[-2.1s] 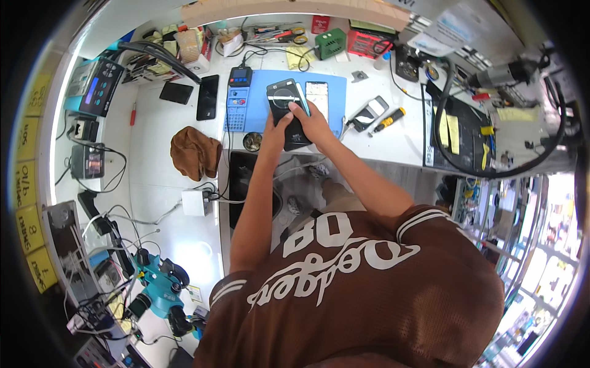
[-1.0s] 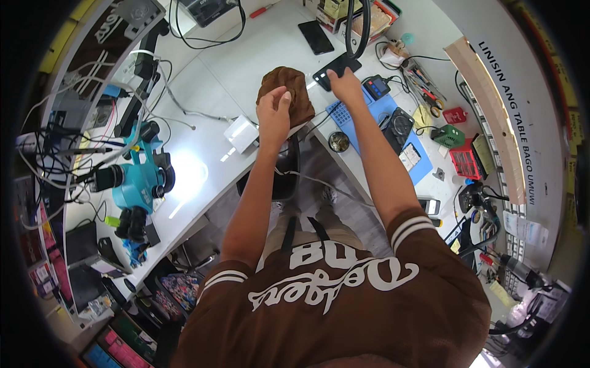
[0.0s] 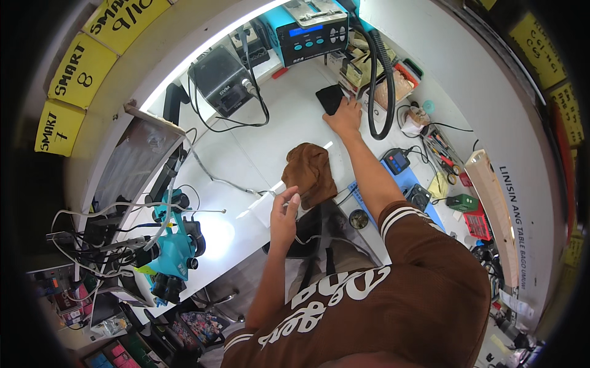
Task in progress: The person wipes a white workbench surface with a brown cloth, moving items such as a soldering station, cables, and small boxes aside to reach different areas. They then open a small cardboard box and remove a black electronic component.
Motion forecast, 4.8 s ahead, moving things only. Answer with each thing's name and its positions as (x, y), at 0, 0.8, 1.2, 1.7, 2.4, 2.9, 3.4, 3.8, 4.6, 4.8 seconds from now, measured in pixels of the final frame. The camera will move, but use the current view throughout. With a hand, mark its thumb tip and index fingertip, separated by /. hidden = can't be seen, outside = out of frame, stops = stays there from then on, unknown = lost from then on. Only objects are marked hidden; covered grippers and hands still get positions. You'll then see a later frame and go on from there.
brown cloth: (310, 173) (310, 173) (310, 173) (310, 173) (341, 134) (338, 134) (321, 127) (326, 97) (329, 127) (333, 129)
white multiport charger: (265, 208) (265, 208) (265, 208) (265, 208) (265, 208) (270, 202) (263, 215) (262, 220) stops
black smartphone: (348, 154) (320, 185) (406, 266) (420, 231) hidden hidden hidden hidden hidden hidden
thin black phone screen: (331, 98) (321, 151) (422, 255) (429, 222) hidden hidden hidden hidden hidden hidden
left hand: (296, 196)/(296, 189) (277, 203)/(283, 193) (280, 221)/(288, 213) (276, 228)/(285, 219) (267, 218)/(269, 211) (288, 197)/(249, 194) (279, 212)/(241, 209) (263, 244)/(249, 237) (282, 178)/(280, 177) (264, 173)/(265, 173)
right hand: (326, 115)/(347, 96) (306, 173)/(323, 140) (420, 252)/(430, 245) (433, 219)/(446, 218) (338, 130)/(335, 116) (327, 120)/(328, 106) (308, 127)/(315, 112) (321, 82)/(333, 75) (322, 126)/(329, 106) (304, 146)/(303, 136)

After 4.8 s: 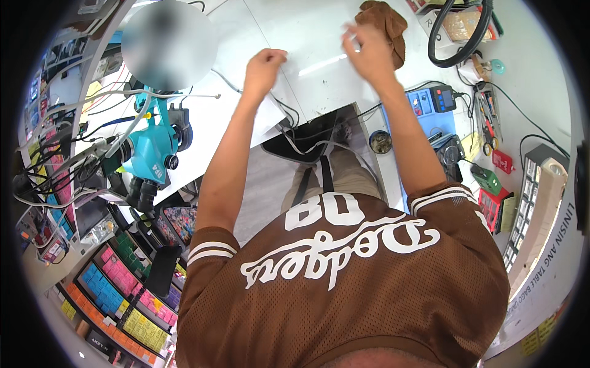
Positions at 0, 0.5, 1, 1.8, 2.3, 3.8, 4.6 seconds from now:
brown cloth: (383, 31) (383, 31) (383, 31) (383, 31) (383, 31) (383, 31) (392, 84)
small round metal spool: hidden hidden hidden (136, 206) (144, 192) hidden hidden
left hand: (283, 57)/(284, 58) (239, 136)/(243, 142) (252, 121)/(260, 125) (157, 207)/(160, 207) (150, 185)/(143, 187) (210, 186)/(204, 178) outside
right hand: (343, 38)/(345, 28) (290, 98)/(292, 98) (310, 69)/(306, 72) (221, 196)/(220, 198) (196, 215)/(197, 216) (323, 79)/(334, 72) (393, 89)/(392, 80)

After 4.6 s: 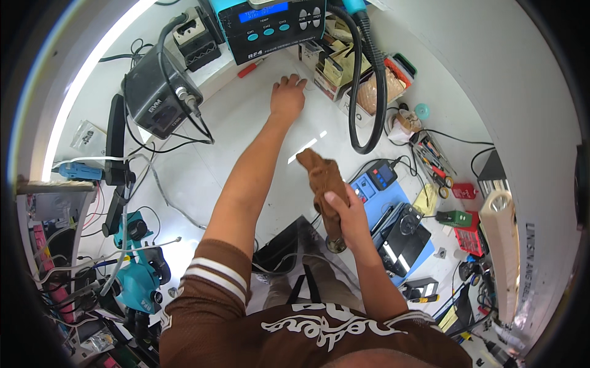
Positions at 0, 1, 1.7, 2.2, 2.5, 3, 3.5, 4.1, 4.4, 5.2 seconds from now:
brown cloth: (325, 189) (324, 233) (327, 233) (320, 228) (298, 83) (262, 71) (201, 127) (257, 196) (274, 135) (268, 178)
red-handled craft knife: (249, 69) (249, 69) (249, 69) (258, 70) (239, 95) (243, 273) (229, 289) (229, 293) (224, 302) (211, 313)
left hand: (300, 89)/(303, 85) (318, 127)/(312, 128) (302, 138)/(299, 136) (255, 77)/(249, 71) (241, 99)/(233, 105) (247, 279)/(245, 279) (234, 295)/(232, 293) (235, 300)/(233, 299) (228, 305)/(227, 302) (217, 318)/(216, 314)
right hand: (327, 194)/(327, 182) (330, 238)/(322, 225) (337, 239)/(330, 227) (329, 236)/(326, 221) (296, 82)/(306, 75) (265, 70)/(262, 60) (208, 121)/(204, 120) (273, 188)/(257, 197) (276, 128)/(263, 118) (279, 185)/(271, 174)

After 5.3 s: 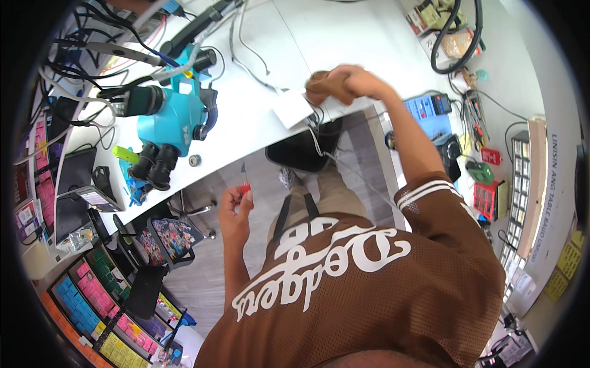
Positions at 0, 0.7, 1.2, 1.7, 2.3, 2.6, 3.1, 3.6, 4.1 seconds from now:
brown cloth: (329, 87) (333, 38) (339, 3) (265, 96) (284, 89) (315, 101) (339, 88) (395, 42) (385, 14)
white multiport charger: (292, 109) (292, 101) (290, 107) (296, 119) (300, 128) (297, 128) (299, 129) (297, 124) (305, 95)
red-handled craft knife: (246, 185) (280, 95) (282, 106) (293, 120) (298, 127) (293, 130) (297, 131) (294, 122) (307, 87)
left hand: (249, 194)/(248, 191) (309, 101)/(269, 104) (306, 109)/(262, 112) (315, 130)/(274, 122) (319, 138)/(279, 128) (313, 137)/(270, 128) (315, 134)/(278, 126) (312, 129)/(280, 123) (320, 106)/(288, 93)
right hand: (348, 80)/(332, 69) (348, 43)/(335, 25) (326, 14)/outside (274, 96)/(261, 102) (292, 78)/(281, 86) (314, 119)/(298, 122) (352, 96)/(344, 90) (372, 58)/(370, 49) (363, 23)/(374, 14)

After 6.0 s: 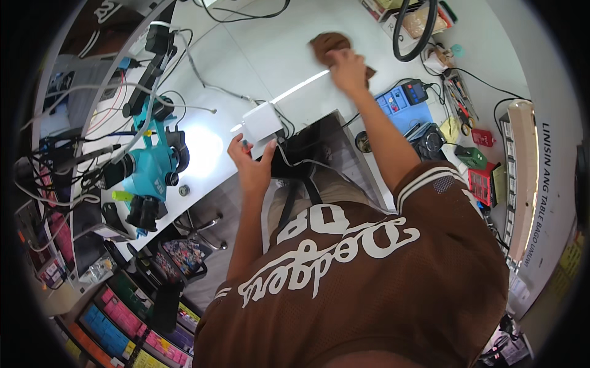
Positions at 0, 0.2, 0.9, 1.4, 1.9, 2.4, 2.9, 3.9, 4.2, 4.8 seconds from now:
brown cloth: (336, 52) (289, 96) (287, 76) (356, 29) stops
white multiport charger: (262, 121) (259, 118) (255, 144) (262, 124) stops
red-handled craft knife: (246, 145) (259, 126) (250, 161) (261, 132) (239, 186) (226, 207) (222, 213) (223, 210) (229, 209) (238, 218)
left hand: (272, 143)/(245, 138) (284, 126)/(253, 123) (281, 147)/(252, 151) (284, 131)/(259, 134) (263, 175)/(241, 178) (247, 197)/(231, 197) (241, 203)/(229, 198) (236, 204)/(240, 199) (238, 201)/(243, 197) (237, 200)/(249, 199)
right hand: (334, 67)/(329, 54) (312, 101)/(295, 95) (310, 81)/(294, 73) (320, 75)/(316, 65) (306, 121)/(306, 119) (306, 134)/(297, 127) (287, 169)/(289, 184) (291, 151)/(297, 154) (289, 151)/(290, 149) (265, 197)/(261, 193)

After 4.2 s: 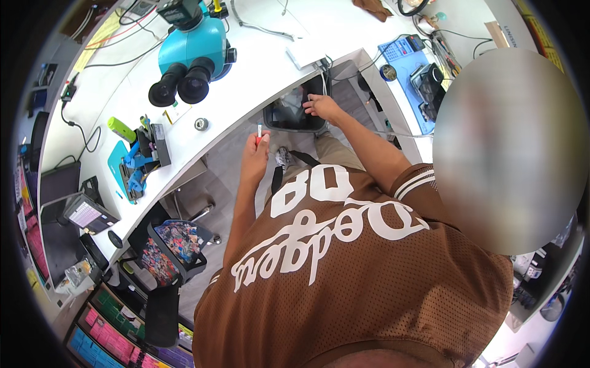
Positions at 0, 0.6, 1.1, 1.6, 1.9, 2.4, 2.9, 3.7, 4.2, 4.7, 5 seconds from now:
brown cloth: (372, 8) (372, 8) (372, 8) (372, 8) (372, 8) (372, 8) (372, 8) outside outside (303, 65) (353, 30)
red-handled craft knife: (259, 138) (272, 146) (422, 182) (472, 199) (475, 195) (475, 195) hidden hidden hidden hidden hidden
grey charging cable: (383, 132) (383, 132) (383, 132) (383, 132) (383, 132) (370, 123) (361, 105) (348, 97) (348, 97) hidden hidden
left hand: (266, 135)/(268, 134) (268, 130)/(277, 133) (327, 146)/(324, 145) (360, 183)/(351, 177) (346, 185)/(337, 179) (340, 102)/(340, 103) (338, 83)/(335, 82) (322, 114)/(317, 115) (306, 70)/(281, 68) (312, 62)/(271, 59) (325, 62)/(282, 58)
right hand: (307, 97)/(305, 99) (294, 132)/(286, 131) (407, 184)/(408, 178) (463, 188)/(462, 189) (466, 207)/(464, 207) (419, 134)/(412, 137) outside outside (339, 3)/outside (328, 45)/(319, 42) (354, 35)/(354, 27)

